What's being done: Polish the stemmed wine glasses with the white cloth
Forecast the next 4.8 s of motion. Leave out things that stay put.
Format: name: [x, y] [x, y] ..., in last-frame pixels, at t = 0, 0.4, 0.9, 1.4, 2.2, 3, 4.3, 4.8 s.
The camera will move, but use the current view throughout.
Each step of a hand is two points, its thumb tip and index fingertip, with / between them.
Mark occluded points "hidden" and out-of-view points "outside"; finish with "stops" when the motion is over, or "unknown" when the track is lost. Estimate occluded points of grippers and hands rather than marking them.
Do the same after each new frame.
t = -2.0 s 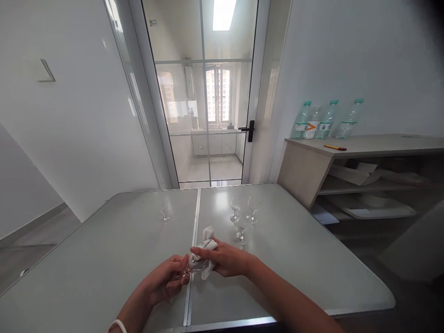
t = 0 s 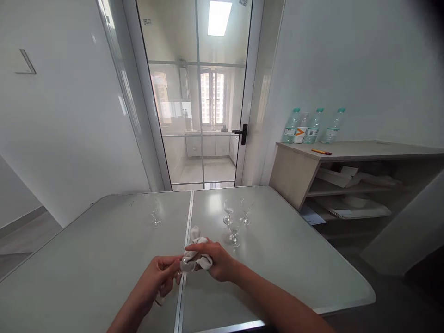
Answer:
white cloth: [197, 255] [213, 223] [194, 258] [199, 270] [209, 241] [203, 261] [193, 252] [190, 257]
clear stemmed wine glass: [187, 264] [188, 256] [194, 277] [198, 268] [196, 253] [196, 267] [184, 245] [180, 251]
left hand: [183, 257]/[190, 267] [182, 265]/[182, 251] [180, 286]/[176, 279] [186, 276]/[183, 284] [188, 261]/[178, 266] [187, 274]/[191, 278] [186, 243]/[179, 236] [181, 248]/[174, 237]
right hand: [195, 269]/[186, 249] [220, 226]/[210, 219] [204, 272]/[190, 255] [201, 267]/[200, 268] [205, 238]/[206, 244] [201, 278]/[193, 259] [191, 256]/[189, 252] [196, 258]/[196, 263]

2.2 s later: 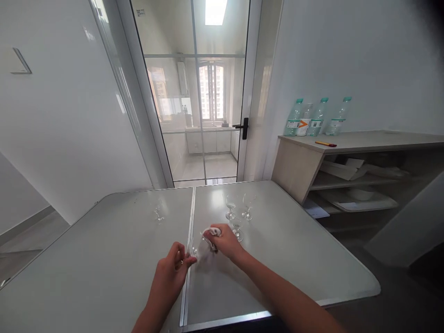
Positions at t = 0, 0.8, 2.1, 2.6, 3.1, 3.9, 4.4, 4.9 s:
white cloth: [212, 237] [206, 257] [195, 248] [193, 252] [194, 241] [209, 271] [270, 275] [314, 289]
clear stemmed wine glass: [199, 249] [199, 262] [187, 242] [184, 248] [184, 254] [181, 245] [228, 248] [264, 246]
left hand: [191, 257]/[182, 262] [190, 269]/[194, 273] [189, 239]/[182, 232] [184, 244]/[176, 234] [191, 257]/[179, 242] [190, 237]/[176, 225] [236, 253]/[228, 233] [217, 248]/[206, 226]
right hand: [207, 234]/[209, 240] [204, 273]/[196, 255] [194, 252]/[192, 248] [199, 253]/[199, 259] [194, 254]/[190, 249] [209, 270]/[190, 258] [244, 288]/[229, 273] [286, 291]/[255, 257]

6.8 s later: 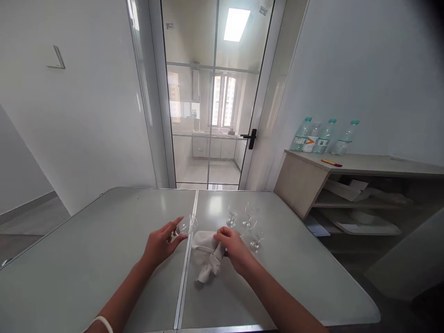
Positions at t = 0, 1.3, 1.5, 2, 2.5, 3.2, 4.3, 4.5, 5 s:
white cloth: [207, 254] [198, 247] [195, 244] [195, 248] [188, 253] [183, 253] [194, 241] [189, 246] [199, 237]
clear stemmed wine glass: [185, 228] [191, 245] [190, 249] [188, 239] [190, 242] [189, 244] [192, 241] [188, 248] [196, 240]
left hand: [183, 236]/[182, 219] [188, 247]/[190, 251] [186, 248]/[183, 259] [181, 245]/[189, 230] unknown
right hand: [214, 239]/[217, 238] [196, 248]/[193, 239] [193, 261]/[187, 249] [200, 245]/[198, 216] [195, 244]/[189, 228] [193, 249]/[186, 233] [202, 228]/[196, 223] [200, 243]/[188, 233] [204, 227]/[198, 222]

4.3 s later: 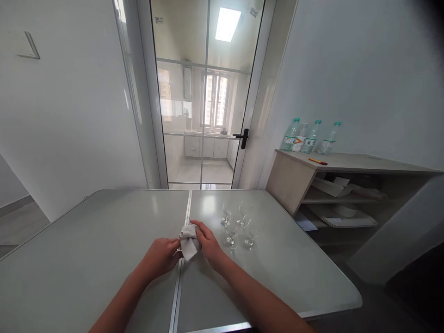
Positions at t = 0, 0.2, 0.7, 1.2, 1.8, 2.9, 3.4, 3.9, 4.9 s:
white cloth: [189, 242] [183, 248] [193, 239] [182, 249] [202, 221] hidden [182, 238] [191, 234] [207, 226]
clear stemmed wine glass: [186, 243] [182, 250] [190, 242] [180, 251] [182, 229] [194, 249] [180, 244] [195, 242] [195, 237]
left hand: [178, 252]/[178, 256] [175, 258]/[171, 262] [183, 249]/[181, 253] [175, 260]/[171, 262] [175, 238]/[175, 231] [185, 252]/[176, 248] [178, 244]/[177, 242] [189, 250]/[179, 249] [190, 243]/[186, 242]
right hand: [196, 229]/[190, 224] [195, 245]/[182, 235] [198, 228]/[192, 223] [194, 244]/[181, 235] [205, 224]/[205, 215] unknown

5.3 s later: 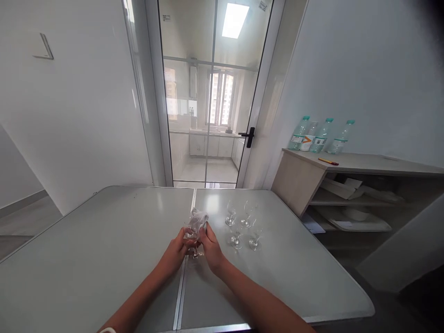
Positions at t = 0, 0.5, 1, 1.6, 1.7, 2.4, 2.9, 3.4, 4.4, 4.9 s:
white cloth: [198, 225] [187, 253] [187, 261] [185, 241] [186, 239] [189, 240] [193, 228] [196, 229] [203, 229] [201, 229]
clear stemmed wine glass: [194, 240] [193, 233] [183, 239] [181, 238] [181, 236] [182, 232] [186, 231] [187, 241] [192, 243] [181, 230]
left hand: [194, 238]/[193, 236] [190, 234]/[188, 231] [181, 233]/[183, 220] [184, 236]/[181, 223] [183, 234]/[180, 222] [174, 231]/[180, 218] [187, 237]/[187, 219] [174, 235]/[187, 222] [187, 250]/[191, 232] [181, 241]/[179, 221]
right hand: [200, 227]/[194, 223] [190, 238]/[185, 237] [188, 245]/[184, 254] [187, 252]/[185, 250] [188, 251]/[186, 249] [192, 237]/[188, 244] [191, 235]/[188, 224] unknown

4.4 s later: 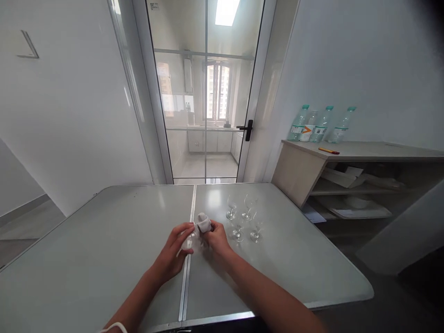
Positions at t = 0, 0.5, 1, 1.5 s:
white cloth: [204, 224] [201, 224] [194, 240] [267, 245]
clear stemmed wine glass: [194, 238] [182, 226] [183, 235] [255, 239]
left hand: [189, 245]/[191, 228] [182, 237]/[179, 217] [188, 241]/[184, 220] [185, 244]/[193, 233]
right hand: [195, 229]/[200, 228] [197, 229]/[199, 226] [190, 246]/[190, 239] [252, 238]/[246, 234]

